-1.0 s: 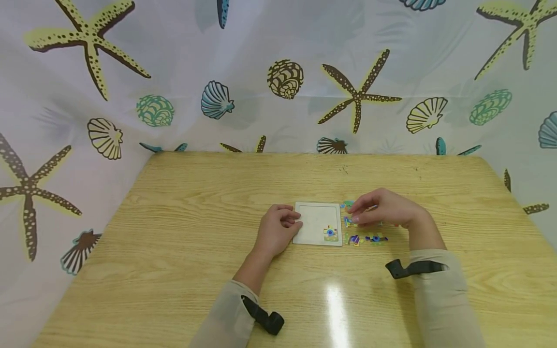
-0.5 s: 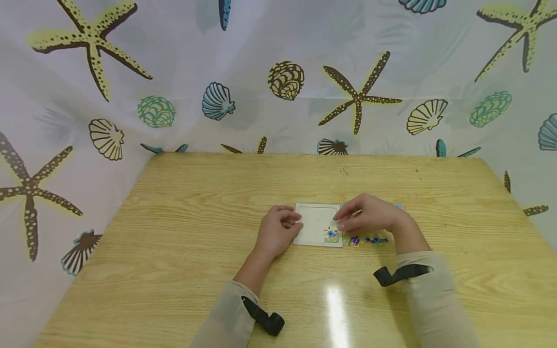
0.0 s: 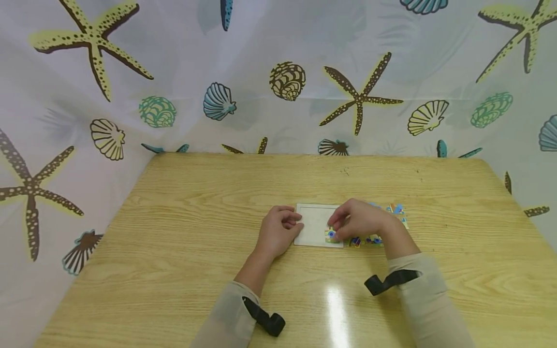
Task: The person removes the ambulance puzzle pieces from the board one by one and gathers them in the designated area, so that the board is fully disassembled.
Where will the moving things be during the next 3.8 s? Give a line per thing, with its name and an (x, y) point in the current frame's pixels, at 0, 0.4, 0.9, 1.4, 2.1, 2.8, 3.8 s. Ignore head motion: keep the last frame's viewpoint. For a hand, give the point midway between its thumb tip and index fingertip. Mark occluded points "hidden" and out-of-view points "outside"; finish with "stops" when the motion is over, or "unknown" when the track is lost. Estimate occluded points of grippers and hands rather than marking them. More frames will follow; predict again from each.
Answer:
yellow puzzle piece with blue wheel: (331, 236) (332, 236) (332, 236) (333, 232) (343, 227) (369, 224) (394, 233)
right hand: (312, 227) (312, 230) (311, 229) (316, 224) (326, 216) (346, 214) (369, 223)

